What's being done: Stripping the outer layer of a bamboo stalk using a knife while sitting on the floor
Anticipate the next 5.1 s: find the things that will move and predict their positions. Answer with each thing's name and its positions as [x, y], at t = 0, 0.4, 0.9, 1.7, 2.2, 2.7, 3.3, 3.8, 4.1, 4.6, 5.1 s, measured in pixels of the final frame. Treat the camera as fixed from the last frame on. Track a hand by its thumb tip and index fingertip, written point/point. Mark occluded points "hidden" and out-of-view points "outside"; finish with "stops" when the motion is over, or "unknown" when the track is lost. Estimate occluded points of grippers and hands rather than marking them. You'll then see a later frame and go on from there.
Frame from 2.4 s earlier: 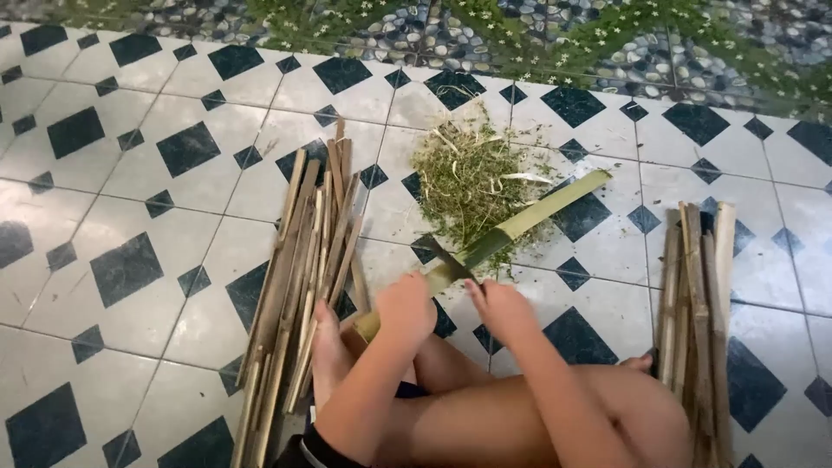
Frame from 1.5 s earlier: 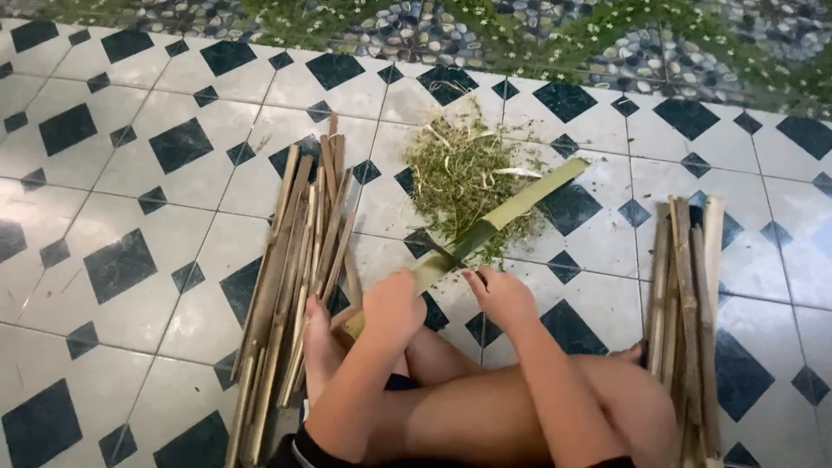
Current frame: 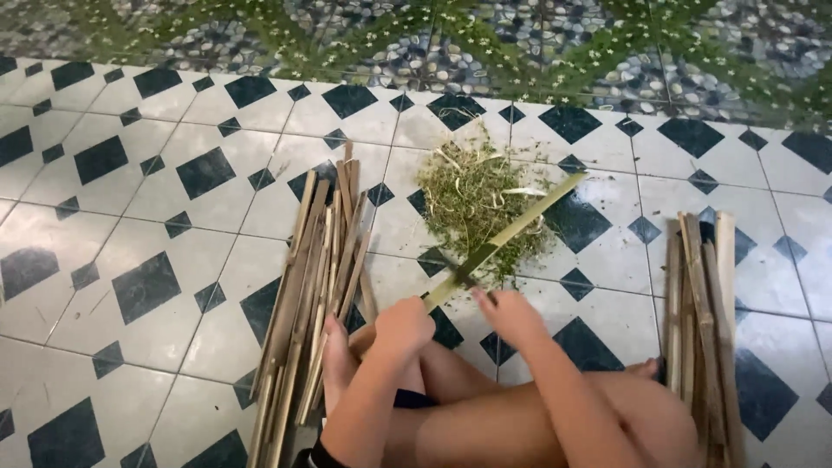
dark-bladed knife: [465, 277] [466, 286] [456, 293] [478, 260] [475, 267] [455, 289] [451, 287] [481, 261] [464, 283] [463, 292] [473, 282]
left hand: [420, 315]/[417, 321] [421, 317]/[417, 321] [421, 316]/[417, 316] [419, 310]/[417, 307] [417, 316]/[416, 311] [418, 315]/[415, 307] [422, 310]/[417, 305] [429, 312]/[426, 309] [428, 312]/[426, 309] [431, 315]/[424, 306] [430, 318]/[430, 309]
right hand: [478, 293]/[494, 320] [476, 297]/[488, 316] [471, 307]/[484, 320] [483, 270]/[503, 285] [493, 279]/[497, 294] [474, 300]/[480, 302] [465, 299]/[476, 314] [493, 275]/[507, 289] [477, 294]/[488, 302] [471, 303]/[481, 307] [485, 290]/[491, 295]

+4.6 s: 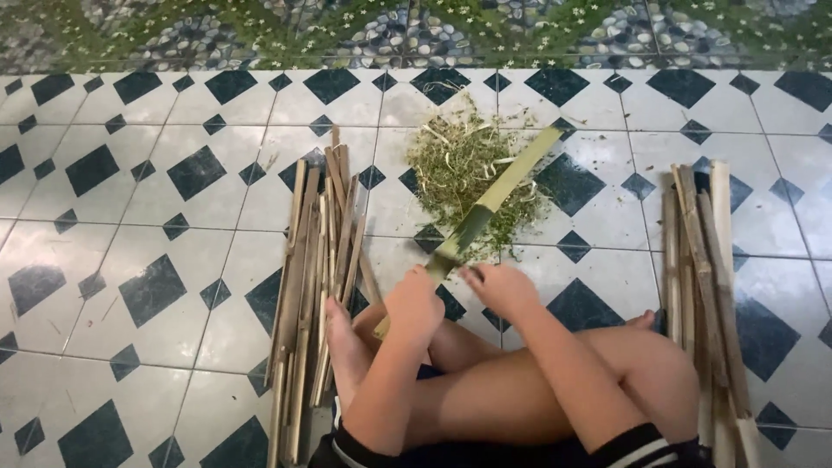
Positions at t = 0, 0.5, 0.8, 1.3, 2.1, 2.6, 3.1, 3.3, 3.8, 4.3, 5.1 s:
dark-bladed knife: [455, 263] [464, 252] [463, 259] [463, 248] [456, 257] [459, 249] [468, 243] [463, 249] [479, 227] [453, 261] [484, 225]
left hand: [426, 289]/[418, 281] [425, 292]/[425, 283] [425, 292]/[425, 282] [433, 294]/[426, 288] [438, 295]/[426, 286] [443, 294]/[427, 283] [442, 302]/[434, 288] [441, 302]/[432, 290] [453, 304]/[439, 289] [451, 299]/[434, 288] [458, 299]/[439, 290]
right hand: [464, 273]/[475, 276] [477, 259]/[484, 263] [473, 275]/[480, 275] [477, 260]/[490, 266] [470, 270]/[478, 271] [468, 260]/[485, 265] [486, 255]/[496, 262] [477, 259]/[488, 267] [488, 236]/[498, 257] [471, 272]/[482, 275] [498, 238]/[511, 255]

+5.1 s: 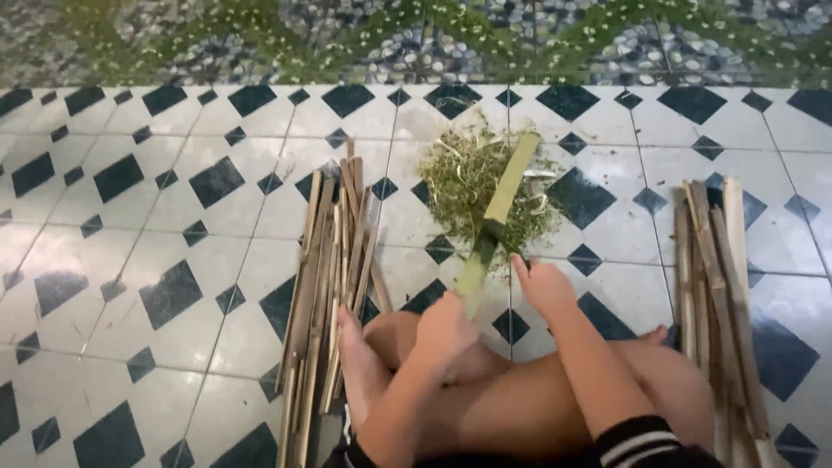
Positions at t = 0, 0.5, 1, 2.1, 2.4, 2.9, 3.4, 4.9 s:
green bamboo strip: [484, 247] [487, 250] [485, 248] [484, 225] [481, 223] [477, 219] [475, 219] [473, 227]
dark-bladed knife: [501, 244] [474, 283] [484, 270] [478, 242] [477, 240] [471, 239] [480, 225] [468, 241]
left hand: [473, 318]/[454, 308] [481, 321]/[455, 316] [461, 314]/[447, 302] [462, 277]/[447, 278] [460, 269]/[446, 270] [453, 267]/[443, 268] [450, 270]/[439, 271] [451, 273]/[439, 274]
right hand: [515, 258]/[528, 275] [490, 291]/[505, 297] [499, 283]/[516, 291] [493, 243]/[505, 257] [490, 243]/[503, 254] [482, 244]/[491, 260] [490, 226]/[503, 243] [482, 243]/[494, 255]

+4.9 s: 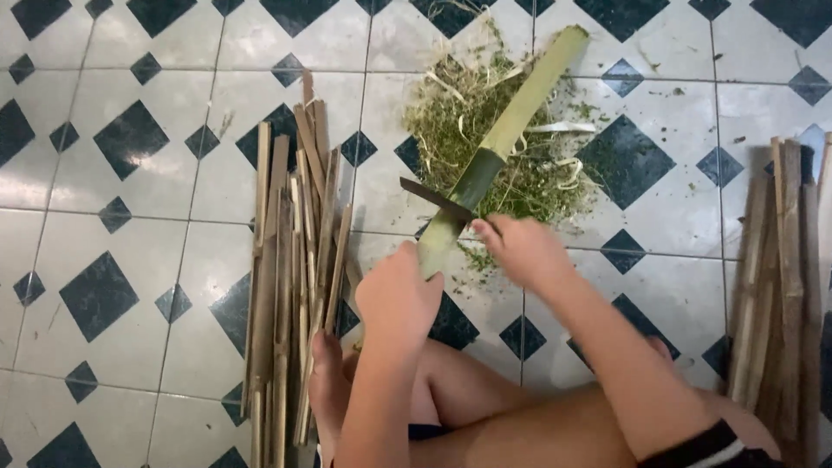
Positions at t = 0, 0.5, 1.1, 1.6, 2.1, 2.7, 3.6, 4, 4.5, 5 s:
dark-bladed knife: [456, 209] [441, 225] [439, 233] [457, 209] [454, 204] [451, 211] [454, 206] [435, 233] [454, 210] [462, 193]
left hand: [429, 272]/[413, 271] [429, 274]/[413, 266] [443, 275]/[418, 276] [433, 274]/[422, 268] [431, 275]/[423, 265] [438, 277]/[424, 263] [439, 285]/[428, 273] stops
right hand: [478, 220]/[493, 226] [465, 233]/[481, 234] [461, 243]/[479, 246] [476, 221]/[495, 232] [474, 220]/[491, 221] [474, 224]/[489, 224] [473, 215]/[491, 227] [457, 245]/[478, 252] [473, 223]/[494, 235] [480, 207]/[504, 222]

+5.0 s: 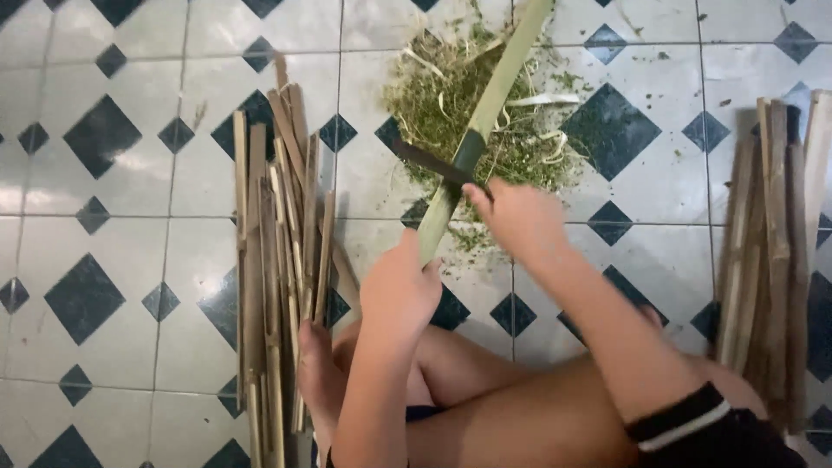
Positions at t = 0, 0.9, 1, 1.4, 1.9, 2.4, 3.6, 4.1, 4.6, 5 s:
green bamboo strip: [458, 173] [461, 183] [462, 182] [463, 183] [465, 181] [462, 186] [465, 188] [464, 181] [463, 187] [468, 191]
dark-bladed knife: [452, 173] [463, 176] [462, 179] [446, 201] [474, 166] [450, 199] [453, 204] [472, 168] [458, 187] [474, 171]
left hand: [433, 264]/[420, 260] [433, 270]/[417, 254] [432, 272]/[416, 258] [430, 276]/[415, 254] [436, 278]/[419, 260] [434, 277]/[412, 257] [440, 277]/[410, 256] [440, 278]/[420, 270] [439, 281]/[413, 258] [444, 287]/[416, 261]
right hand: [471, 186]/[497, 201] [481, 184]/[503, 198] [478, 192]/[499, 201] [465, 210]/[489, 211] [499, 166]/[508, 181] [478, 192]/[489, 213] [490, 194]/[493, 224] [507, 165]/[514, 204] [492, 178]/[494, 217] [513, 171]/[510, 212]

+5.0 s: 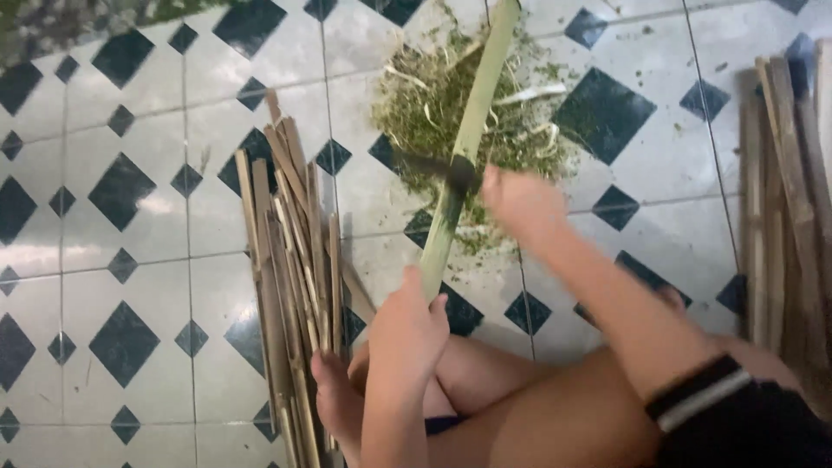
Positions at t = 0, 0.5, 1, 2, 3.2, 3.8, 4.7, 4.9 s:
dark-bladed knife: [459, 174] [445, 200] [459, 163] [460, 178] [455, 192] [462, 196] [457, 200] [470, 168]
left hand: [441, 298]/[412, 274] [440, 303]/[413, 277] [440, 284]/[420, 270] [441, 277]/[425, 268] [452, 285]/[423, 263] [457, 288]/[422, 263] [449, 283]/[430, 268] [451, 283]/[426, 262]
right hand: [497, 168]/[503, 209] [476, 189]/[486, 225] [493, 163]/[505, 208] [507, 203]/[508, 192] [484, 182]/[507, 215] [497, 177]/[514, 226] [489, 193]/[501, 239] [504, 167]/[515, 212]

